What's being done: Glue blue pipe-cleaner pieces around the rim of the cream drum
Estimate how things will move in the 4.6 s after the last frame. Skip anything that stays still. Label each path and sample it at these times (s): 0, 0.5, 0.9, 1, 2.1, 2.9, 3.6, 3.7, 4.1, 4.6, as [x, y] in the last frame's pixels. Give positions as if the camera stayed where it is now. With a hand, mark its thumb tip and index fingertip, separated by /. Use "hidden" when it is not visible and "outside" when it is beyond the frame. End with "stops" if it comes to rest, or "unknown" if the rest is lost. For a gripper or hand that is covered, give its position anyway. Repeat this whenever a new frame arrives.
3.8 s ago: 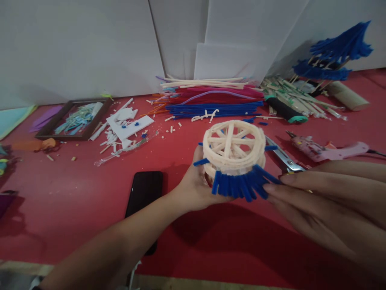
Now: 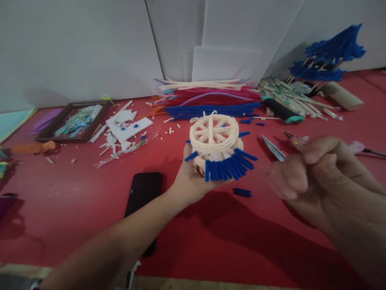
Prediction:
cream pipe-cleaner drum with blue fringe: [216, 145] [213, 143] [222, 146] [223, 147] [240, 158] [250, 167] [254, 171] [255, 172] [254, 171] [238, 152]
short blue pipe-cleaner piece: [246, 161] [242, 160] [250, 164] [252, 166] [268, 182] [278, 197] hidden hidden hidden [262, 174]
left hand: [233, 172]/[208, 133] [232, 177]/[206, 133] [228, 176]/[205, 135] [236, 184]/[213, 139] [245, 207]/[232, 155] [247, 217]/[227, 160] [248, 225]/[228, 159] [249, 226]/[229, 158] [245, 221]/[229, 158] [243, 197]/[220, 153]
right hand: [311, 159]/[305, 167] [263, 158]/[273, 173] [289, 141]/[288, 155] [275, 146]/[281, 160] [262, 186]/[263, 195] [257, 193]/[276, 147] [264, 195]/[275, 142] [270, 198]/[277, 143] unknown

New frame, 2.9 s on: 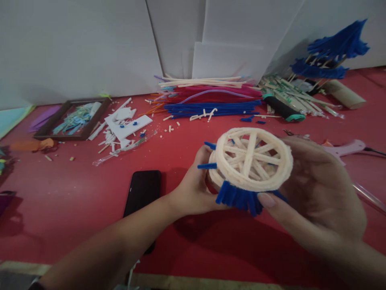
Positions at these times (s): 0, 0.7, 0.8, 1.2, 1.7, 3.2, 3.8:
cream pipe-cleaner drum with blue fringe: [251, 165] [255, 169] [255, 170] [255, 169] [238, 150] [241, 156] [244, 157]
short blue pipe-cleaner piece: [279, 196] hidden hidden hidden [263, 172] [255, 184] [257, 185]
left hand: [247, 216]/[228, 158] [248, 224]/[228, 157] [249, 224]/[229, 156] [245, 219]/[229, 156] [243, 195]/[220, 151] [244, 205]/[227, 150] [234, 201]/[217, 150]
right hand: [258, 191]/[277, 144] [265, 193]/[277, 140] [271, 196]/[279, 140] unknown

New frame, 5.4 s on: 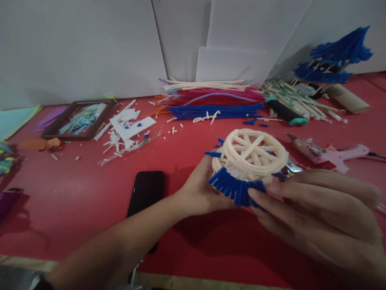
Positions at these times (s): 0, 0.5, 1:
cream pipe-cleaner drum with blue fringe: [251, 163] [251, 163] [226, 148]
short blue pipe-cleaner piece: [261, 188] [259, 188] [241, 173]
left hand: [248, 210]/[239, 153] [250, 211]/[241, 152] [241, 181]/[229, 147]

